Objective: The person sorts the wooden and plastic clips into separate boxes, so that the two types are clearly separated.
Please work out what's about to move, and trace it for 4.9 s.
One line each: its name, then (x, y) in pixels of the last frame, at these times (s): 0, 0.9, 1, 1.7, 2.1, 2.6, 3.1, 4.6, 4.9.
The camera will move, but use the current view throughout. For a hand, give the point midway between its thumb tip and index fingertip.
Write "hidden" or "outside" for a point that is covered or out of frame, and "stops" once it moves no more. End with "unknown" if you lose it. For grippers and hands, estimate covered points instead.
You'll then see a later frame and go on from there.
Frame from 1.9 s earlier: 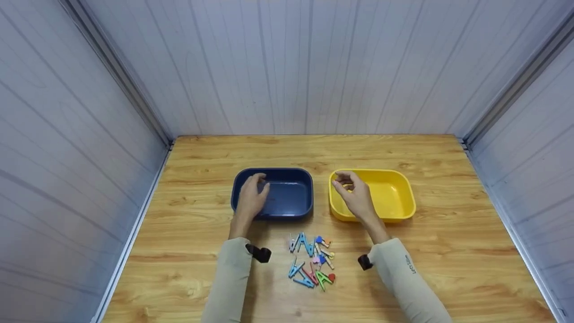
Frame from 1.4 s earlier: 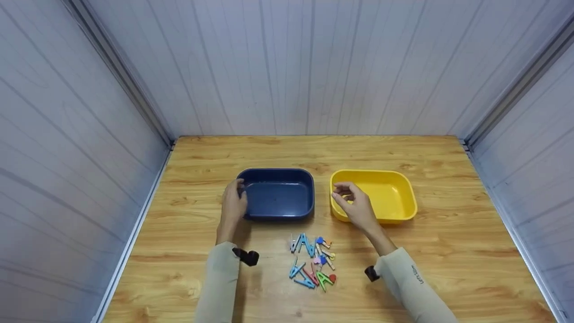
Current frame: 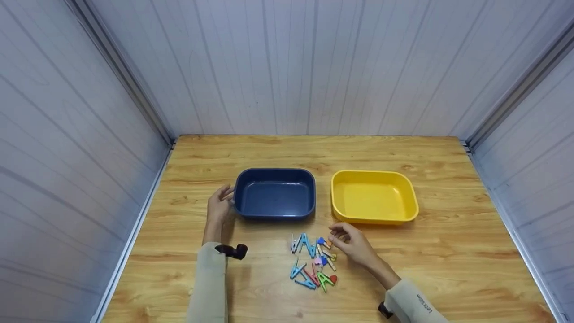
wooden clip with orange decoration: (327, 243) (328, 243) (329, 243) (329, 242) (327, 243) (327, 238) (325, 232) (310, 201) (306, 196)
right hand: (327, 232) (327, 241) (326, 241) (326, 241) (326, 241) (327, 238) (325, 232) (311, 202) (307, 198)

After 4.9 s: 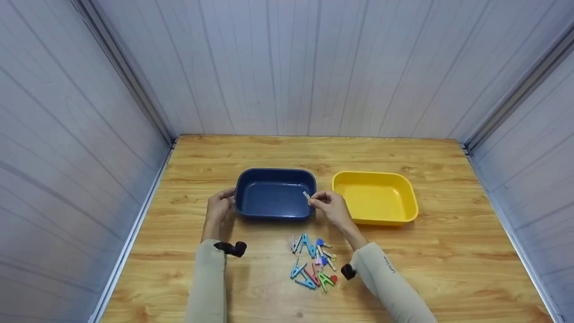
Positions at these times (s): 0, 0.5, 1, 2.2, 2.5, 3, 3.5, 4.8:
wooden clip with orange decoration: (308, 196) (303, 194) (298, 192) (287, 192) stops
right hand: (308, 198) (305, 195) (298, 193) (293, 190) (293, 189) (296, 189) (303, 192) (320, 210)

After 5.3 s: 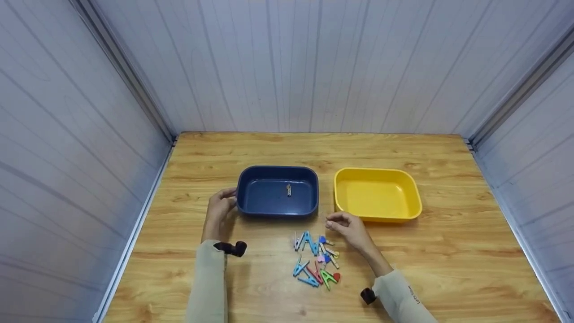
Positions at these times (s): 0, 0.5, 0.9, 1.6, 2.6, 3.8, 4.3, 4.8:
wooden clip with blue decoration: (325, 240) (325, 240) (325, 240) (324, 239) (325, 234) (323, 219) (318, 213) (312, 203)
right hand: (325, 220) (325, 229) (324, 236) (323, 238) (323, 229) (321, 215) (317, 208) (311, 198)

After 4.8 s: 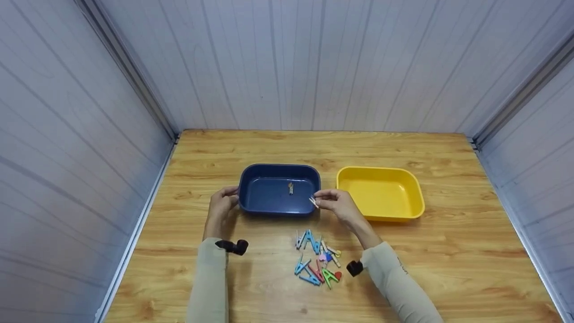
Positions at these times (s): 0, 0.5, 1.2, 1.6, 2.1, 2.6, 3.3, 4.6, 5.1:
wooden clip with blue decoration: (314, 202) (308, 194) (301, 187) (298, 199) stops
right hand: (313, 197) (307, 190) (303, 183) (301, 184) (305, 187) (309, 193) (318, 201) (324, 214) (325, 224)

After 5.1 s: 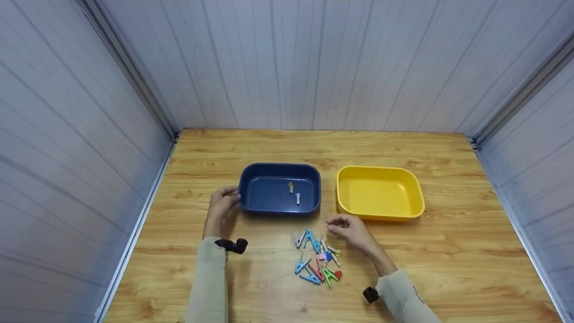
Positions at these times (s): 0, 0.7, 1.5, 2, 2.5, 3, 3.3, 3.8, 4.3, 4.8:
wooden clip with yellow decoration: (335, 250) (335, 250) (332, 249) (329, 246) (328, 240) (327, 238) (327, 237) (325, 235) (321, 230) (316, 220)
right hand: (325, 223) (327, 242) (329, 246) (327, 241) (324, 232) (325, 230) (324, 229) (323, 227) (320, 222) (313, 214)

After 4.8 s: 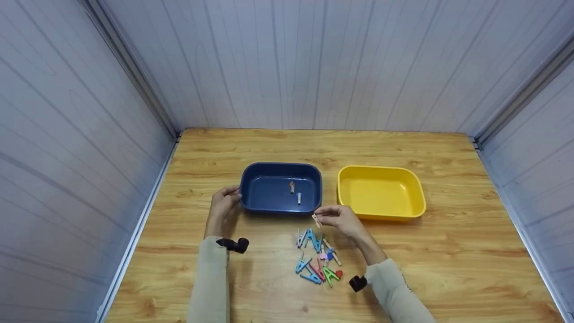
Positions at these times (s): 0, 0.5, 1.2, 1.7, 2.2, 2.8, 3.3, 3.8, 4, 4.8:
wooden clip with yellow decoration: (317, 220) (311, 204) (306, 194) (299, 189) (289, 202) stops
right hand: (314, 213) (310, 197) (304, 188) (297, 183) (297, 185) (300, 189) (305, 193) (312, 204) (314, 211) (324, 230)

